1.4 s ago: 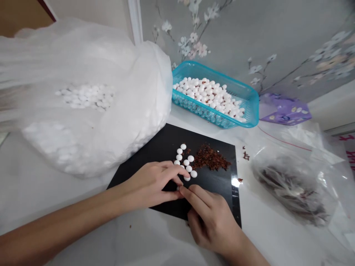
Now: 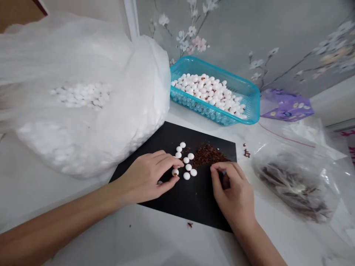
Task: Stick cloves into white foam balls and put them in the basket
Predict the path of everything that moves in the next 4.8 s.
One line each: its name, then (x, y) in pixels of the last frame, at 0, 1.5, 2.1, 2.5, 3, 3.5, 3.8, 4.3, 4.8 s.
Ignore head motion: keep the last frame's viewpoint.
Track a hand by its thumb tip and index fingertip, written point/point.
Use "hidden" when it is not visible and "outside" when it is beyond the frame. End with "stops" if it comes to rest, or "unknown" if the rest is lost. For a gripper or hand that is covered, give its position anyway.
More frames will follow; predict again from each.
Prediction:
left hand: (174, 173)/(180, 168) (172, 189)/(159, 188) (179, 190)/(181, 189) (178, 187)/(175, 183) (179, 185)/(179, 177) stops
right hand: (216, 169)/(213, 170) (216, 170)/(214, 172) (209, 175)/(206, 174) (194, 185)/(191, 184) (191, 186)/(186, 183) (192, 185)/(187, 183) (192, 187)/(185, 183) (194, 194)/(183, 185) (195, 197)/(181, 187)

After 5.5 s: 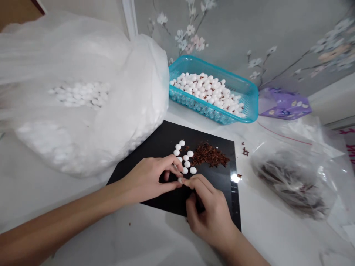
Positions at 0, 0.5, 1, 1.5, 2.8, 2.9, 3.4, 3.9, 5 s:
white foam ball: (180, 180) (181, 180) (181, 180) (175, 170) (166, 171) (166, 171) (166, 171) hidden hidden
handful of clove-studded foam balls: (184, 157) (184, 157) (184, 157) (184, 157) (179, 161) (179, 161) (179, 161) (183, 166) (184, 158)
left hand: (179, 184)/(180, 174) (178, 183)/(179, 174) (179, 183)/(180, 174) (173, 171)/(177, 166) (180, 180)/(181, 154) (180, 180)/(180, 155) (180, 180)/(180, 152) (193, 187)/(195, 139) (182, 160)/(188, 152)
right hand: (194, 197)/(181, 186) (196, 194)/(184, 183) (195, 194)/(184, 186) (194, 186)/(189, 173) (193, 186)/(200, 155) (193, 186)/(200, 155) (194, 186)/(199, 157) (203, 179)/(208, 164) (205, 176)/(209, 166)

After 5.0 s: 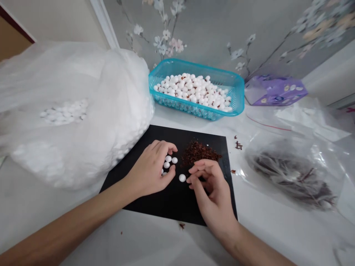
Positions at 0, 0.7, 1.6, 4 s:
handful of clove-studded foam balls: (169, 163) (171, 170) (169, 168) hidden
left hand: (170, 164)/(175, 155) (180, 173)/(176, 166) (180, 170)/(178, 161) (160, 10)/(162, 30)

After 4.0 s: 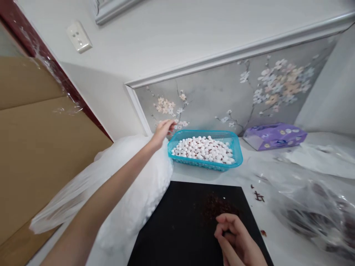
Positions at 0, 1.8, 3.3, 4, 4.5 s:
handful of plain foam balls: hidden (131, 149) (189, 174) (191, 172) (191, 172)
left hand: (175, 121)/(177, 125) (138, 156)/(134, 154) (186, 170)/(184, 166) (171, 162)/(170, 164) (177, 165)/(176, 166)

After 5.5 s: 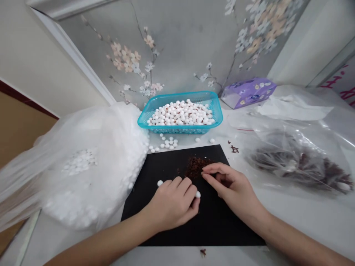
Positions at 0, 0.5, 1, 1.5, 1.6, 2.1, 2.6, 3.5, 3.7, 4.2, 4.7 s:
white foam ball: (197, 194) (195, 186) (196, 188) (197, 190) (197, 190) (198, 190) (197, 190) (193, 181) (183, 170) (184, 163) (184, 163)
left hand: (195, 196)/(191, 195) (191, 190)/(190, 187) (193, 193)/(193, 189) (194, 194)/(195, 187) (198, 195)/(195, 188) (199, 193)/(196, 189) (199, 195)/(195, 193) (194, 184)/(191, 181) (184, 170)/(183, 166) (179, 169)/(179, 164) (168, 187)/(162, 187)
right hand: (206, 175)/(204, 173) (206, 183)/(200, 182) (208, 185)/(202, 187) (211, 179)/(208, 182) (214, 179)/(206, 178) (211, 189)/(205, 188) (212, 201)/(198, 199) (216, 182)/(209, 177) (217, 178)/(210, 170) (215, 177)/(210, 178) (214, 179)/(212, 182)

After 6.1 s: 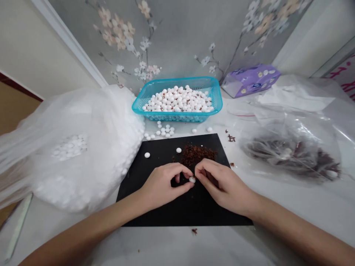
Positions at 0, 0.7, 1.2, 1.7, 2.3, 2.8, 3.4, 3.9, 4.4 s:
white foam ball: (192, 180) (191, 178) (193, 179) (194, 178) (194, 178) (194, 179) (195, 177) (193, 177) (171, 155)
left hand: (191, 184)/(192, 179) (191, 181)/(191, 178) (189, 181)/(192, 178) (191, 181)/(192, 177) (191, 181)/(192, 178) (192, 181)/(193, 180) (194, 180)/(192, 179) (193, 180)/(192, 180) (170, 156)/(168, 157)
right hand: (200, 175)/(199, 181) (197, 178)/(191, 177) (197, 177)/(194, 176) (198, 172)/(197, 178) (195, 173)/(198, 180) (196, 175)/(200, 184) (203, 172)/(198, 176) (205, 183)/(197, 185) (209, 166)/(205, 164)

